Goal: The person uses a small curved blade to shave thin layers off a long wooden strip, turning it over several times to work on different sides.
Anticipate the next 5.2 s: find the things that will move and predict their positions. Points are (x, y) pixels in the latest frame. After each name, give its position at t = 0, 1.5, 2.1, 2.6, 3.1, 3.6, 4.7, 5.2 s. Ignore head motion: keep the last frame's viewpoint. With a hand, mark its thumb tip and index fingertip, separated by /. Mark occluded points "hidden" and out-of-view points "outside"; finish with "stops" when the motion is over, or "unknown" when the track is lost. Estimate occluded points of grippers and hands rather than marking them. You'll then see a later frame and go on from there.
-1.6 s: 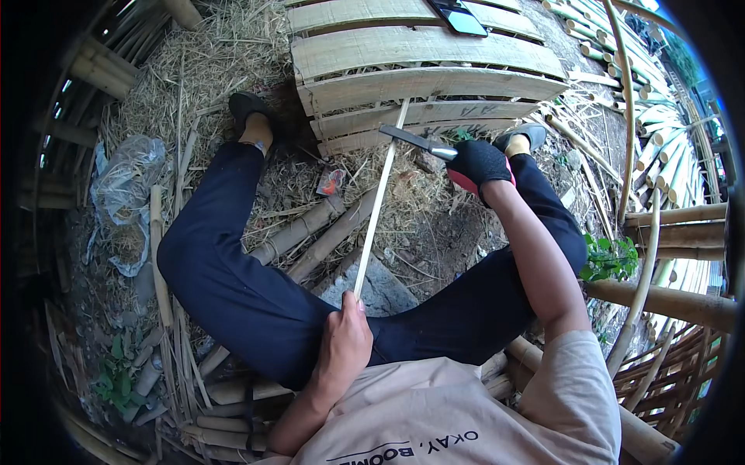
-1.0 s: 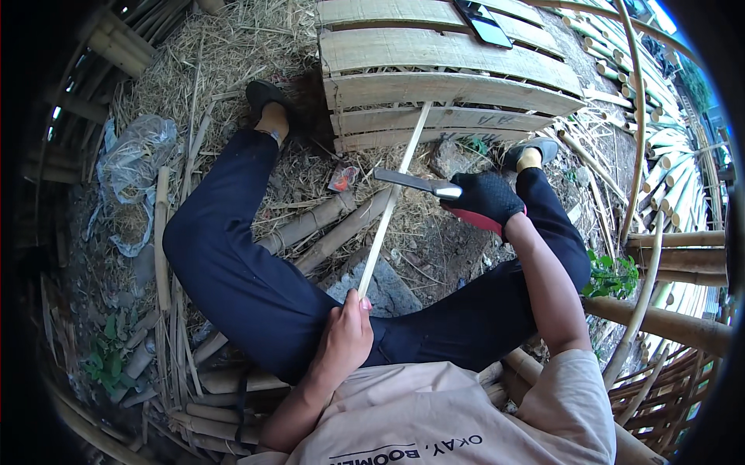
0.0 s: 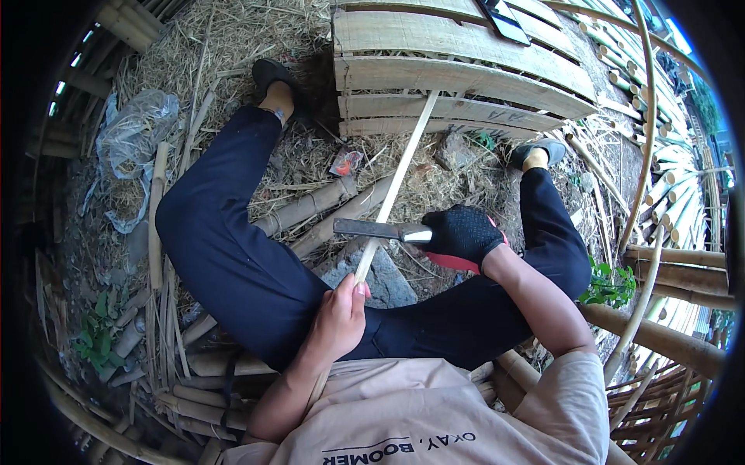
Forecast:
knife with metal handle: (384, 230) (441, 159) (389, 214) (442, 154) (386, 216) (435, 157) (446, 155) (373, 239)
right hand: (423, 245)/(429, 234) (478, 187)/(477, 183) (436, 226)/(437, 219) (466, 185)/(474, 177) (437, 221)/(437, 216) (457, 189)/(466, 180) (474, 183)/(478, 179) (418, 246)/(424, 237)

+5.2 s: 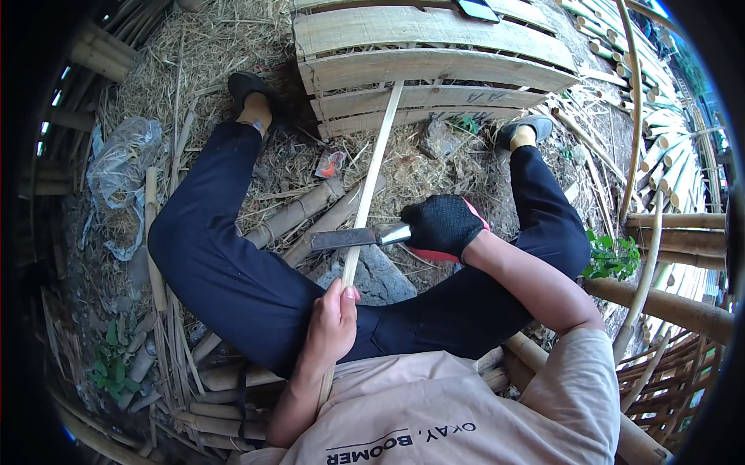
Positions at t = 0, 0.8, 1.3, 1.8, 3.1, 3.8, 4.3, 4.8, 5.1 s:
knife with metal handle: (363, 237) (425, 138) (365, 218) (428, 135) (363, 240) (438, 135) (360, 240) (392, 162) (418, 139)
right hand: (409, 239)/(415, 230) (463, 160)/(463, 157) (414, 224)/(416, 213) (468, 156)/(468, 151) (419, 239)/(417, 231) (469, 164)/(473, 158) (411, 243)/(412, 232) (436, 178)/(435, 173) (440, 170)/(449, 162)

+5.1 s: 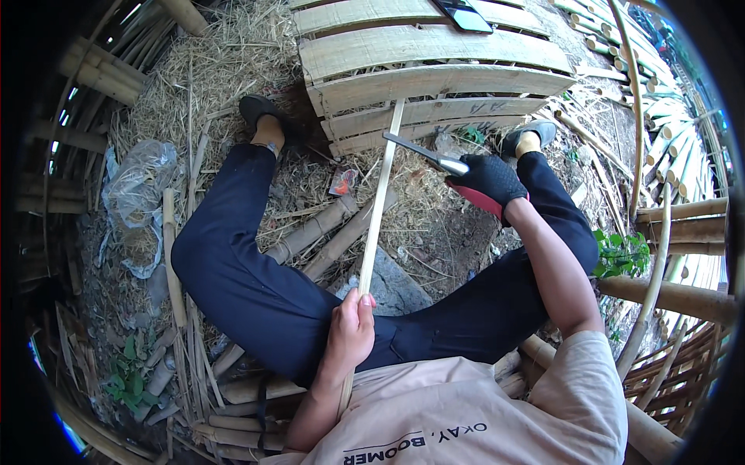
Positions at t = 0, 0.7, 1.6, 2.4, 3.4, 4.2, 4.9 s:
long thin bamboo strip: (377, 212) (376, 210) (377, 210) (377, 210) (376, 210) (361, 217) (374, 215)
knife with metal handle: (426, 153) (420, 149) (418, 149) (379, 224) (375, 229) (373, 242) (405, 178)
right hand: (449, 182)/(458, 173) (461, 171)/(462, 168) (453, 174)/(454, 169) (431, 227)/(434, 220) (432, 233)/(434, 227) (423, 242)/(427, 234) (439, 198)/(446, 190)

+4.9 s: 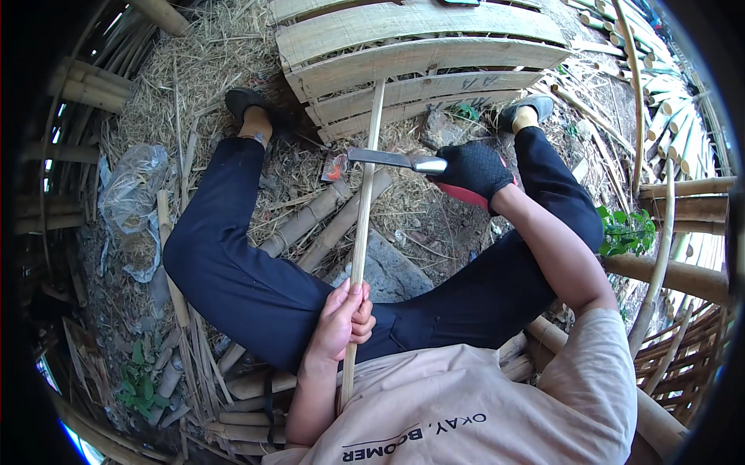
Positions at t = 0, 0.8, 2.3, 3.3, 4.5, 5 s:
knife with metal handle: (397, 159) (410, 141) (384, 224) (380, 233) (377, 225) (412, 158)
right hand: (434, 179)/(441, 170) (438, 165)/(447, 157) (430, 221)/(432, 214) (422, 240)/(428, 227) (434, 218)/(432, 211) (450, 179)/(453, 171)

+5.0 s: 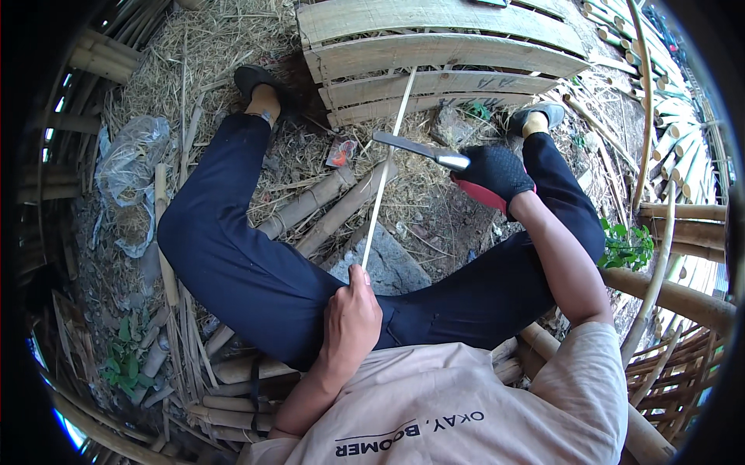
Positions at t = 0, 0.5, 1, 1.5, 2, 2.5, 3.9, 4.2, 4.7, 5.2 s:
knife with metal handle: (421, 150) (378, 224) (417, 154) (376, 223) (429, 135) (380, 222) (418, 148) (374, 199) stops
left hand: (369, 279)/(362, 278) (366, 277)/(360, 276) (368, 277)/(363, 280) (366, 273)/(360, 272) (371, 274)/(366, 274) (367, 264)/(375, 279) (355, 263)/(355, 281) (346, 262)/(359, 264) (357, 257)/(372, 265) (356, 256)/(371, 261)
right hand: (458, 175)/(462, 167) (431, 222)/(433, 214) (451, 175)/(461, 163) (425, 230)/(430, 220) (457, 162)/(462, 158) (434, 226)/(435, 220) (446, 179)/(453, 167) (413, 222)/(420, 202) (413, 215)/(425, 198) (416, 207)/(427, 191)

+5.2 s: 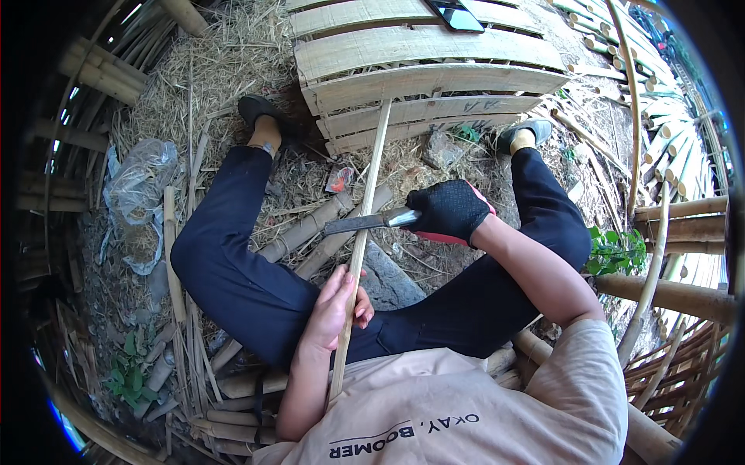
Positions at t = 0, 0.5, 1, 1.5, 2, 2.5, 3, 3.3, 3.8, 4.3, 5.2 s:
knife with metal handle: (372, 221) (365, 223) (364, 222) (381, 224) (399, 168) (408, 160) (384, 226) (382, 223) (415, 149) (396, 164) (388, 190)
right hand: (408, 228)/(418, 213) (408, 229)/(416, 208) (401, 235)/(413, 216) (421, 226)/(426, 217) (437, 185)/(445, 177) (444, 174)/(447, 173) (420, 232)/(424, 220) (422, 220)/(426, 210) (450, 168)/(452, 159) (437, 177)/(437, 174) (434, 197)/(434, 192)

